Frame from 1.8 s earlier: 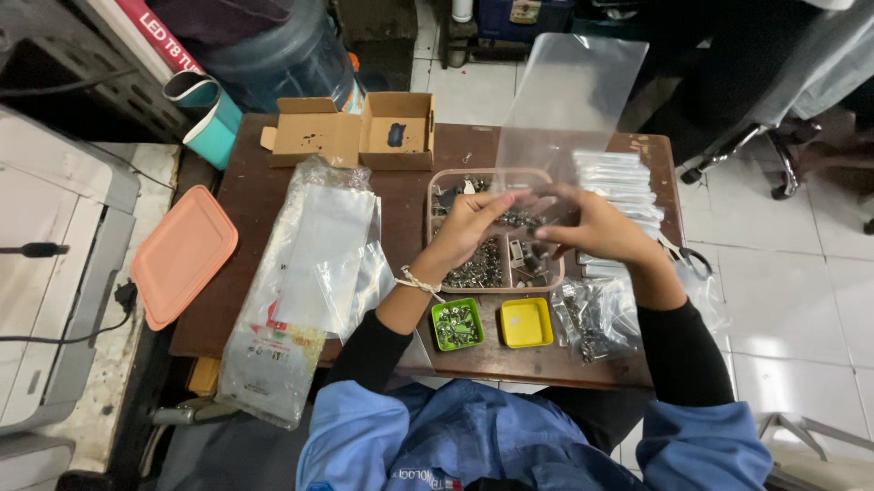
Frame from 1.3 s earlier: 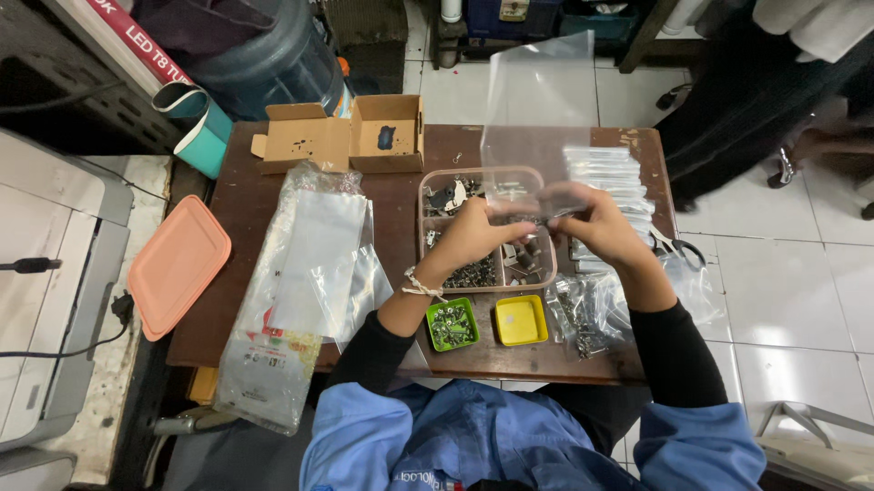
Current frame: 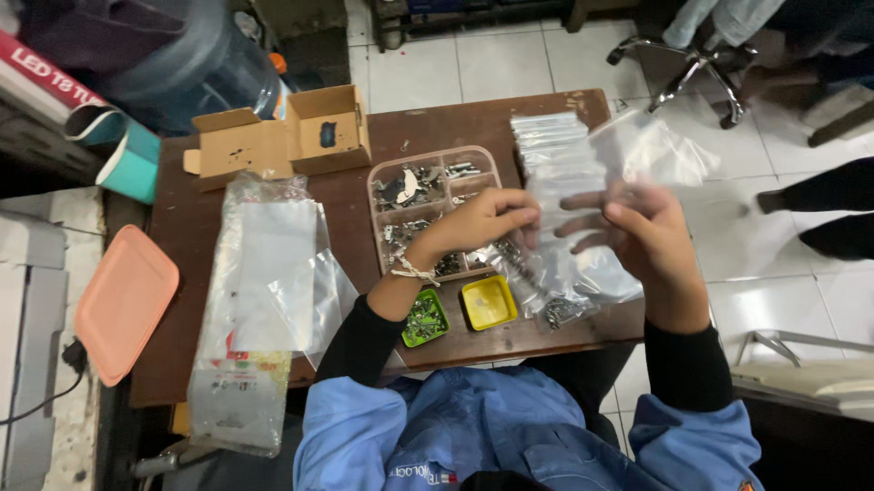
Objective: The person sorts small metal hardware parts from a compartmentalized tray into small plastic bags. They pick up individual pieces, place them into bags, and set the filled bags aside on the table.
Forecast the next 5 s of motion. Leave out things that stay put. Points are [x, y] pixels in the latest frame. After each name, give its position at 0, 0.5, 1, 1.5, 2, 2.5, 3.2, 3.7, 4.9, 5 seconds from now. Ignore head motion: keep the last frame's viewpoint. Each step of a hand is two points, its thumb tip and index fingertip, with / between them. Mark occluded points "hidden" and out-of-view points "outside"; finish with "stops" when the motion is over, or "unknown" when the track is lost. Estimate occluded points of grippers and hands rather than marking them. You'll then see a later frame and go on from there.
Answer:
small green square cup: [423, 319] [423, 319] [423, 319] [425, 316] [434, 309] [465, 259] [425, 252] [454, 235] [410, 203] [407, 204]
clear plastic bag for metal parts: [594, 218] [625, 268] stops
clear plastic bag for metal parts: [317, 307] [317, 307] [317, 307] [317, 307] [329, 324] [279, 290] [370, 231] [375, 244] [365, 254] [362, 256]
left hand: [537, 217]/[551, 222] [537, 214]/[543, 194] [379, 279]/[380, 258] [364, 407]/[343, 355] [298, 359]/[305, 366] [307, 262]/[283, 260] [393, 213]/[394, 220] [397, 223]/[397, 213] [411, 234]/[393, 211] [408, 235]/[389, 214]
right hand: [606, 208]/[607, 203] [687, 250]/[708, 231] [515, 313]/[504, 304] [435, 347]/[428, 324] [437, 342]/[450, 330] [461, 297]/[476, 254] [441, 276]/[400, 227] [463, 264]/[436, 201] [435, 225]/[385, 185] [428, 227]/[376, 191]

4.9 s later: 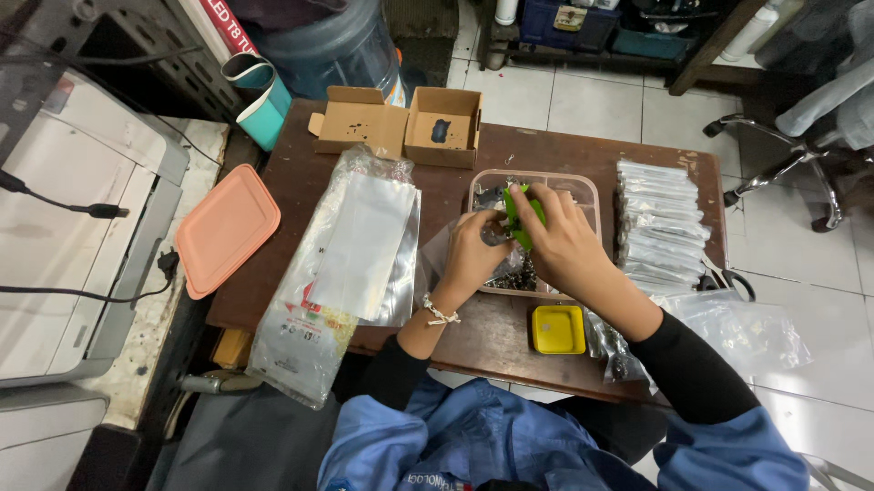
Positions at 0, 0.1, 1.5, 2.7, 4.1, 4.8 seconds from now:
small green square cup: [520, 214] [516, 214] [496, 210] [477, 204] [511, 203] [513, 316]
left hand: [514, 243]/[504, 217] [510, 243]/[498, 218] [466, 241]/[467, 228] [476, 232]/[474, 224] [458, 238]/[470, 211] [454, 237]/[466, 208]
right hand: [543, 240]/[514, 190] [535, 240]/[504, 193] [509, 237]/[507, 170] [491, 228]/[467, 212] [527, 228]/[513, 197] [526, 342]/[536, 324]

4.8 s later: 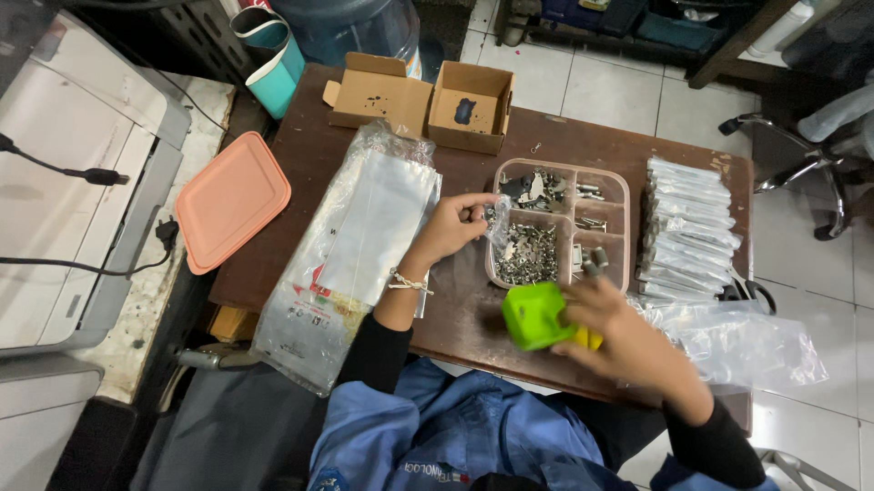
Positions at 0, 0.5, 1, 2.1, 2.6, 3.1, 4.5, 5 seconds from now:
small green square cup: [538, 316] [515, 316] stops
clear plastic bag for metal parts: [492, 232] [503, 232] [513, 201] [656, 149] [763, 295] [747, 353] [743, 336] [743, 336]
left hand: [479, 227]/[494, 198] [487, 226]/[502, 195] [499, 193]/[495, 163] [568, 226]/[565, 225] [679, 298]/[683, 295] [673, 354]/[709, 328] [416, 261]/[415, 267] [457, 301]/[456, 277]
right hand: [554, 346]/[566, 328] [511, 257]/[524, 237] [533, 191]/[539, 185] [611, 189]/[604, 179] [809, 306]/[781, 299] [754, 360]/[755, 359] [662, 314]/[662, 287] [565, 265]/[562, 255]

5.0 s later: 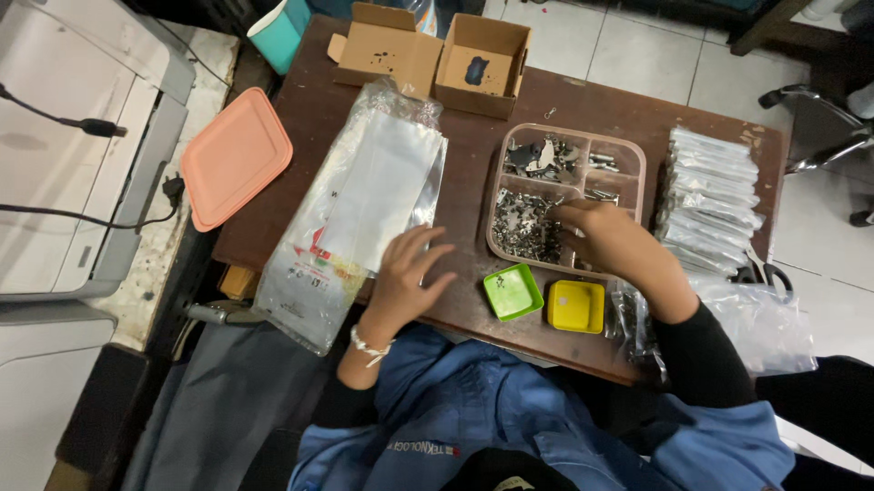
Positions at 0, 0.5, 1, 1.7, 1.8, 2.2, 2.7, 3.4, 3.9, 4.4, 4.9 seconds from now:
left hand: [453, 272]/[453, 247] [505, 324]/[517, 276] [495, 148]/[503, 144] [491, 122]/[498, 119] [493, 123]/[499, 119] [490, 122]/[496, 120] stops
right hand: [568, 240]/[566, 229] [532, 234]/[514, 225] [557, 252]/[503, 243] [554, 224]/[545, 222] [543, 252]/[538, 243] [551, 227]/[543, 219] [575, 182]/[567, 170] [540, 235]/[534, 232] [567, 170]/[566, 155] [547, 235]/[550, 228] [560, 163]/[565, 148]

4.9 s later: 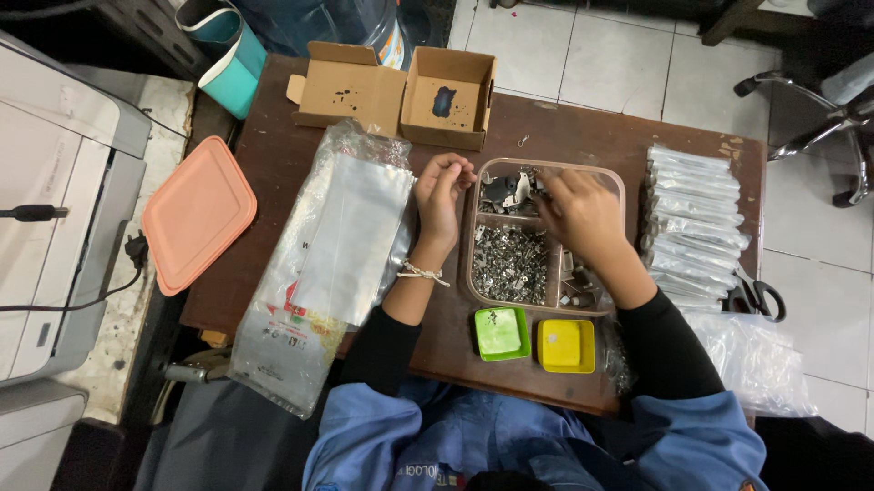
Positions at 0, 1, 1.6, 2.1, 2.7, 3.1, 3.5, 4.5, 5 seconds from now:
clear plastic bag for metal parts: [744, 360] [744, 360] [744, 360] [758, 375] [766, 382] [751, 365] [653, 302] [612, 248] [664, 359]
left hand: [457, 165]/[463, 162] [458, 164]/[463, 161] [569, 278]/[569, 271] [591, 329]/[594, 312] [674, 338]/[650, 333] [673, 298]/[683, 325] [618, 230]/[599, 253] [563, 242]/[575, 233] [573, 326]/[574, 355]
right hand: [538, 203]/[542, 188] [535, 204]/[537, 188] [791, 363]/[816, 358] [824, 353]/[829, 355] [804, 349]/[800, 356] [809, 292]/[805, 271] [604, 307]/[622, 251] [634, 248]/[658, 211] [657, 331]/[651, 337]

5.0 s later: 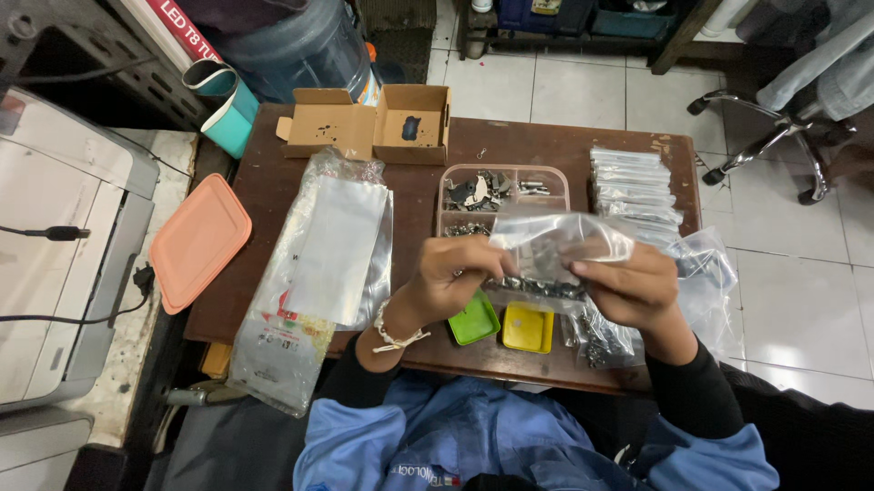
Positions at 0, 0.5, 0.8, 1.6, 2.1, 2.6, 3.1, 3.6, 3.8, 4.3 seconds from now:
clear plastic bag for metal parts: [553, 255] [548, 266] [525, 239] [526, 224] [525, 249] [522, 241] [522, 234] [525, 248] [526, 246] [524, 241]
left hand: [502, 260]/[503, 281] [523, 243]/[518, 232] [508, 200]/[502, 206] [509, 202]/[511, 203] [496, 222]/[516, 211] [507, 226]/[504, 192] [492, 209]/[500, 201] [490, 220]/[501, 216] [499, 222]/[503, 214] [497, 235]/[498, 222]
right hand: [580, 269]/[571, 269] [586, 246]/[582, 242] [549, 206]/[555, 209] [556, 212]/[557, 213] [556, 219]/[548, 207] [547, 225]/[550, 189] [555, 220]/[555, 206] [561, 227]/[553, 212] [580, 220]/[548, 214] [553, 240]/[557, 220]

